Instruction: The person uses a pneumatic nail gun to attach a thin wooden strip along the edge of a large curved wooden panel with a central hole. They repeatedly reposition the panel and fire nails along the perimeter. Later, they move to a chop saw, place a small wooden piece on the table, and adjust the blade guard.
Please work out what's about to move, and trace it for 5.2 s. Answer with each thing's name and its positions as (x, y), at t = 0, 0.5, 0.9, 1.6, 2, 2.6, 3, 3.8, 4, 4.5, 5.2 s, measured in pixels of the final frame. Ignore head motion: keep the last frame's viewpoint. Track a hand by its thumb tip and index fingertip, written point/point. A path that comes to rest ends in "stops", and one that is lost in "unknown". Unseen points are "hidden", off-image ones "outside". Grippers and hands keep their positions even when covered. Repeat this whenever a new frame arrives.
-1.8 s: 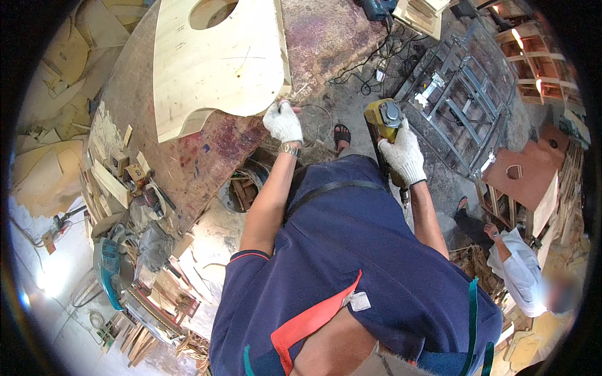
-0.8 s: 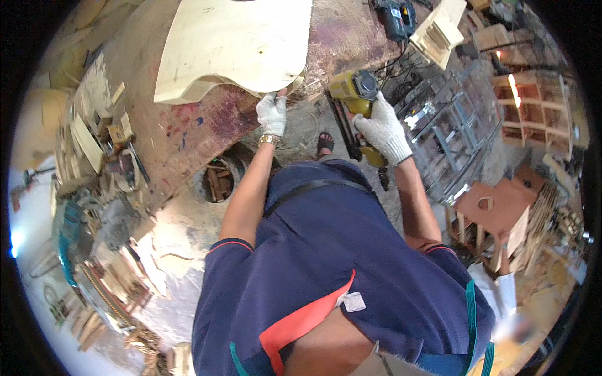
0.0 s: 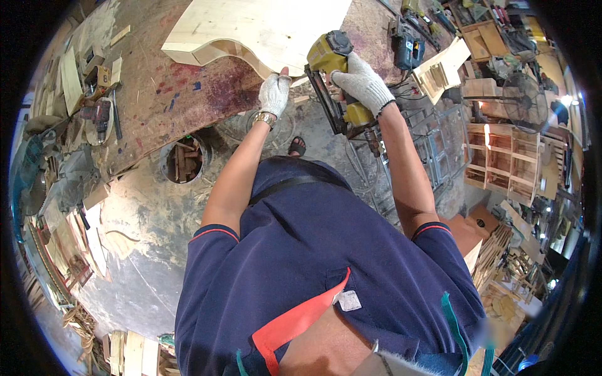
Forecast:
curved wooden panel with round hole: (263, 23) (261, 21) (260, 22) (274, 13) (310, 25) (307, 27) (306, 24) (301, 26) stops
yellow pneumatic nail gun: (334, 75) (329, 72) (327, 78) (381, 144) (382, 142) (372, 108) (368, 104) (363, 101) (363, 102) (353, 94) (332, 73)
left hand: (288, 68)/(280, 84) (288, 69)/(282, 85) (290, 71)/(282, 85) (271, 60)/(267, 57) (331, 87)/(325, 86) (336, 85)/(321, 92) (339, 85)/(320, 93) (328, 94)/(310, 99) (316, 94)/(300, 100) (303, 83)/(288, 79) (296, 81)/(299, 85)
right hand: (333, 74)/(337, 64) (327, 73)/(337, 60) (323, 78)/(332, 63) (375, 143)/(384, 135) (378, 142)/(387, 137) (374, 105)/(379, 103) (369, 98)/(376, 98) (362, 97)/(371, 94) (363, 98)/(372, 93) (352, 91)/(359, 89) (328, 69)/(335, 68)

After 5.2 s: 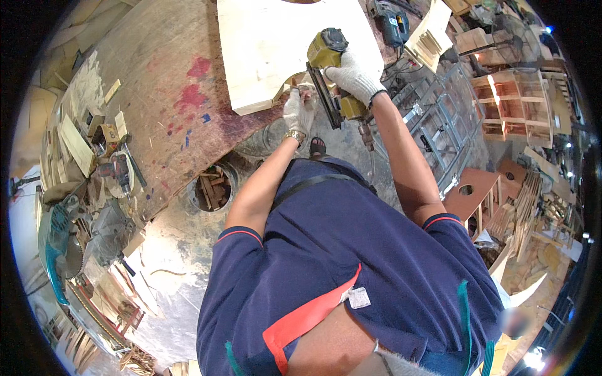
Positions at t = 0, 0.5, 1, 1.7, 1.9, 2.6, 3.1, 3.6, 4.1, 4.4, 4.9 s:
curved wooden panel with round hole: (282, 36) (282, 36) (285, 32) (289, 31) (288, 30) (283, 24) (282, 26) (274, 34) (271, 38) (265, 38) (261, 38)
yellow pneumatic nail gun: (331, 72) (326, 73) (320, 80) (321, 95) (323, 94) (307, 76) (307, 83) (298, 95) (295, 100) (288, 103) (277, 104)
left hand: (299, 87)/(303, 90) (287, 104)/(272, 98) (270, 105)/(248, 81) (272, 105)/(251, 81) (271, 106)/(251, 81) (273, 101)/(253, 80) (269, 107)/(252, 79) (259, 116)/(251, 85) (256, 114)/(255, 83) (255, 113)/(254, 82) (234, 123)/(224, 105)
right hand: (327, 70)/(332, 67) (320, 71)/(325, 63) (318, 81)/(318, 64) (316, 96)/(315, 85) (317, 96)/(318, 82) (304, 78)/(300, 63) (303, 88)/(298, 64) (297, 97)/(295, 82) (291, 101)/(292, 93) (285, 104)/(286, 96) (274, 105)/(276, 100)

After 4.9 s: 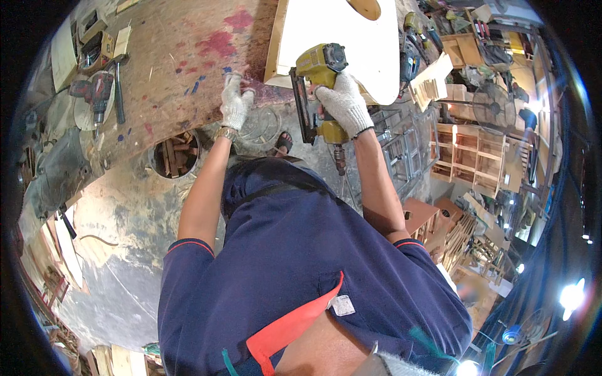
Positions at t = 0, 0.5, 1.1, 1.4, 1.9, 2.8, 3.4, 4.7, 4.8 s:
curved wooden panel with round hole: (339, 28) (341, 25) (337, 36) (309, 42) outside outside (284, 15) (351, 6) (347, 6)
yellow pneumatic nail gun: (319, 88) (346, 117) (359, 156) (357, 160) (384, 101) (371, 127) (358, 121) (383, 138) (384, 135)
left hand: (248, 88)/(247, 67) (264, 44)/(255, 49) (246, 78)/(248, 78) (216, 121)/(217, 121) (306, 49)/(308, 43) outside (179, 83)/(176, 107) (353, 61)/(361, 46) (351, 59)/(359, 45)
right hand: (318, 89)/(318, 84) (339, 117)/(350, 104) (356, 158)/(367, 152) (356, 164)/(368, 154) (381, 107)/(393, 96) (367, 131)/(372, 125) (357, 124)/(364, 114) (384, 140)/(390, 134) (384, 138)/(391, 131)

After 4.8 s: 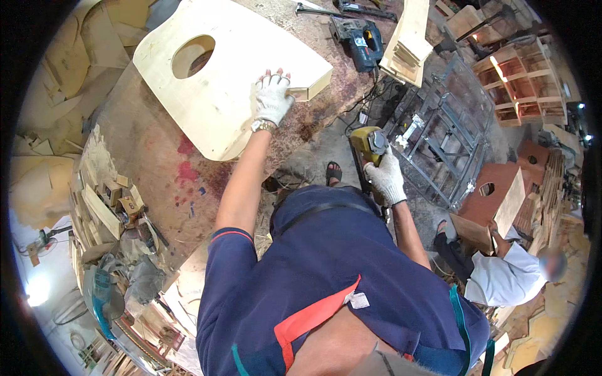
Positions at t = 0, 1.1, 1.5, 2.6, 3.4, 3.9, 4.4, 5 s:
yellow pneumatic nail gun: (370, 156) (335, 118) (349, 124) (327, 85) (318, 82) (318, 81) (312, 80) (305, 103)
left hand: (293, 96)/(288, 77) (294, 91)/(292, 76) (296, 91)/(288, 81) (304, 94)/(304, 93) (306, 128)/(303, 123) (297, 125)/(292, 118) (269, 100)/(252, 88) (263, 104)/(249, 92)
right hand: (368, 161)/(380, 144) (333, 120)/(338, 109) (344, 130)/(353, 119) (319, 81)/(328, 79) (314, 78)/(319, 78) (310, 78)/(316, 70) (307, 81)/(305, 70) (305, 109)/(302, 99)

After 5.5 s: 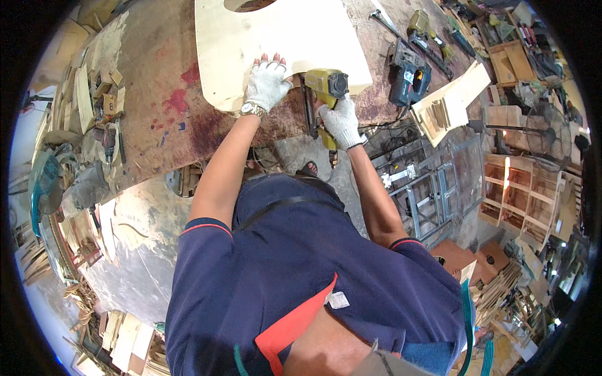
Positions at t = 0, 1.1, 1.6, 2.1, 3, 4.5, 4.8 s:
curved wooden panel with round hole: (275, 36) (266, 36) (265, 35) (257, 48) (266, 47) (262, 44) (261, 43)
yellow pneumatic nail gun: (325, 100) (327, 73) (320, 74) (319, 75) (298, 108) (284, 100) (279, 101)
left hand: (287, 82)/(282, 62) (299, 87)/(289, 60) (299, 88)/(292, 59) (245, 121)/(237, 121) (252, 108)/(244, 92) (256, 108)/(248, 91) (254, 108)/(249, 91)
right hand: (325, 107)/(326, 98) (321, 70)/(323, 59) (317, 70)/(319, 63) (312, 71)/(315, 68) (294, 113)/(291, 95) (280, 101)/(281, 91) (275, 104)/(277, 88)

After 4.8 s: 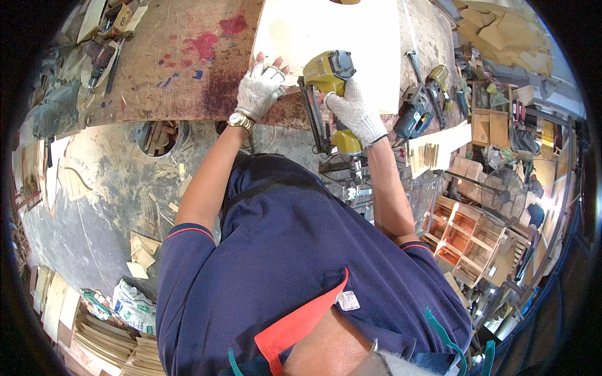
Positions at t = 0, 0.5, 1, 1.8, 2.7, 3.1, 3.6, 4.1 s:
curved wooden panel with round hole: (327, 33) (327, 35) (325, 34) (319, 38) stops
yellow pneumatic nail gun: (328, 94) (324, 97) (323, 106) (284, 123) (274, 132) (273, 130) (279, 132) (298, 108)
left hand: (283, 87)/(286, 68) (280, 98)/(285, 68) (260, 86)/(272, 53) (257, 74)/(280, 63) (259, 76)/(280, 64) (257, 78)/(280, 64) (255, 78)/(279, 63) (265, 82)/(280, 63)
right hand: (326, 95)/(329, 81) (320, 99)/(329, 82) (322, 104)/(322, 93) (277, 130)/(300, 114) (267, 139)/(295, 123) (261, 136)/(289, 124) (266, 136)/(300, 121) (293, 101)/(303, 98)

